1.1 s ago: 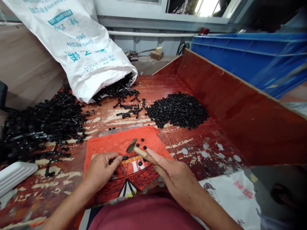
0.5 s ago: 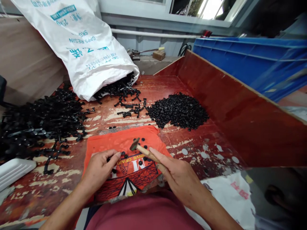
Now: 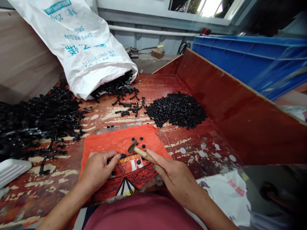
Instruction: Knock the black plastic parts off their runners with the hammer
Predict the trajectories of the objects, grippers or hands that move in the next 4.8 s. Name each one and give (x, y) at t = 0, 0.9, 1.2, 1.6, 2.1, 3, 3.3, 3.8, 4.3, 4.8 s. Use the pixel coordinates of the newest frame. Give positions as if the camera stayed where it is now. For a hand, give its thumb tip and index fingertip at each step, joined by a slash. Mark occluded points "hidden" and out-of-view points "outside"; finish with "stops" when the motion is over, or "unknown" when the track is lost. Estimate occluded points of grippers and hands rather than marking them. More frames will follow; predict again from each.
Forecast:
small wooden-handled hammer: (148, 157) (142, 159) (143, 157) (145, 156) (163, 151) (162, 150) (161, 150) (161, 151) (157, 145) (154, 143)
black plastic runner: (115, 159) (116, 159) (117, 159) (116, 159) (116, 146) (127, 135) stops
left hand: (121, 155)/(117, 167) (121, 155)/(116, 168) (120, 156)/(117, 167) (119, 152)/(118, 162) (121, 134)/(120, 142) (135, 136)/(129, 138) (135, 135)/(128, 137) (137, 136)/(130, 137) stops
right hand: (158, 166)/(147, 150) (154, 167)/(144, 150) (153, 166)/(144, 151) (153, 164)/(145, 147) (171, 161)/(163, 145) (169, 159)/(162, 145) (167, 159)/(161, 144) (168, 160)/(160, 145) (164, 152)/(156, 137) (160, 149)/(153, 134)

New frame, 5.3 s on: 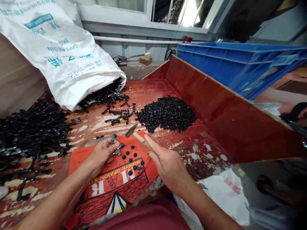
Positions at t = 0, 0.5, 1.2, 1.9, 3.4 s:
small wooden-handled hammer: (146, 144) (153, 158) (152, 159) (151, 160) (147, 158)
black plastic runner: (116, 145) (115, 152) (116, 152) (115, 153) (114, 154)
left hand: (124, 145)/(118, 147) (124, 155)/(116, 149) (126, 155)/(116, 150) (126, 156)/(115, 151) (123, 155)/(117, 153)
right hand: (153, 154)/(145, 137) (161, 165)/(152, 149) (159, 165)/(151, 150) (158, 167)/(149, 151) (151, 167)/(143, 151)

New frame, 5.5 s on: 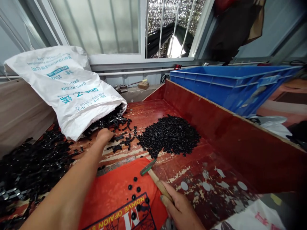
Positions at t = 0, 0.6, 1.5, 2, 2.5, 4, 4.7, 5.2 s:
small wooden-handled hammer: (159, 185) (161, 187) (159, 209) (171, 223) outside outside (171, 212) outside
black plastic runner: hidden (107, 185) (134, 227) (122, 224) (124, 222) (125, 220) (110, 210) (121, 188)
right hand: (161, 194)/(155, 179) (163, 198)/(157, 186) (146, 223)/(150, 221) outside outside outside/(155, 217) (180, 229)/(166, 198) outside/(159, 222)

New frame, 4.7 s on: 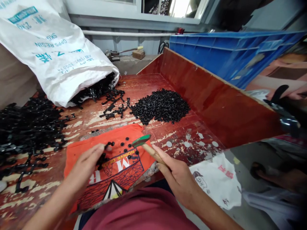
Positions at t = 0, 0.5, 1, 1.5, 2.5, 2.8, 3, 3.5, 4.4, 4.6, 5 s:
small wooden-handled hammer: (155, 155) (151, 173) (149, 175) (149, 168) (140, 143) (138, 146) (135, 143) (151, 141) (145, 143) (147, 142) (143, 144)
black plastic runner: (104, 157) (114, 143) (116, 141) (116, 141) (115, 141) (116, 141) (116, 141) (120, 131) stops
left hand: (105, 146)/(110, 151) (122, 140)/(117, 144) (125, 141)/(118, 144) (126, 141)/(118, 144) (123, 141)/(118, 142) (123, 141)/(119, 142) (123, 142)/(119, 142) (127, 136)/(123, 129) (129, 136)/(123, 132) stops
right hand: (160, 165)/(152, 147) (154, 180)/(145, 163) (152, 180)/(141, 167) (154, 172)/(146, 155) (145, 151)/(137, 137) (144, 152)/(137, 137) (142, 152)/(135, 138) (156, 146)/(151, 132) (151, 149)/(145, 135) (151, 148)/(145, 134) (148, 150)/(142, 136)

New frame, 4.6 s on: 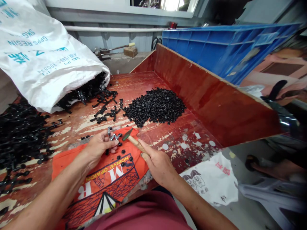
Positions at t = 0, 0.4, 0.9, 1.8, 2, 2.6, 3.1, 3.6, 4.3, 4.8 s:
small wooden-handled hammer: (141, 148) (137, 149) (140, 142) (138, 145) (136, 149) (148, 151) (147, 155) (144, 157) (142, 158) (141, 161)
black plastic runner: (113, 137) (112, 138) (111, 139) (110, 140) (108, 141) (112, 136) (102, 141) (105, 150) stops
left hand: (121, 143)/(115, 138) (120, 142)/(115, 138) (118, 142)/(114, 139) (117, 142)/(112, 142) (116, 142)/(113, 141) (111, 142)/(114, 141) (112, 151)/(107, 149) (116, 157)/(108, 157) stops
right hand: (145, 153)/(139, 138) (143, 156)/(136, 141) (145, 150)/(139, 135) (143, 151)/(135, 137) (142, 154)/(133, 139) (152, 159)/(146, 142) (151, 163)/(145, 145) (148, 165)/(142, 149) (148, 165)/(140, 150) (147, 166)/(139, 151)

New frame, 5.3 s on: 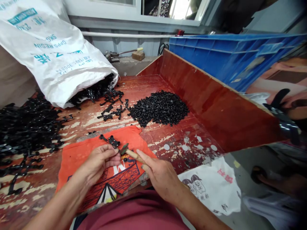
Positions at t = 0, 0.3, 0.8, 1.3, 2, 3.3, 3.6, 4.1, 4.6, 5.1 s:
small wooden-handled hammer: (141, 159) (144, 154) (139, 160) (139, 158) (140, 160) (155, 146) stops
black plastic runner: (111, 142) (112, 144) (110, 145) (111, 144) (111, 145) (100, 167) (107, 163) (109, 153) (117, 155) (120, 161)
left hand: (121, 151)/(115, 151) (121, 151)/(114, 155) (120, 152)/(114, 157) (120, 151)/(114, 157) (120, 151)/(114, 157) (105, 150)/(101, 165) (113, 153)/(114, 162) (117, 152)/(111, 160) (120, 152)/(114, 162) (123, 160)/(116, 172)
right hand: (145, 166)/(137, 151) (149, 161)/(142, 145) (146, 165)/(138, 150) (146, 162)/(138, 147) (146, 167)/(138, 152) (160, 153)/(155, 139) stops

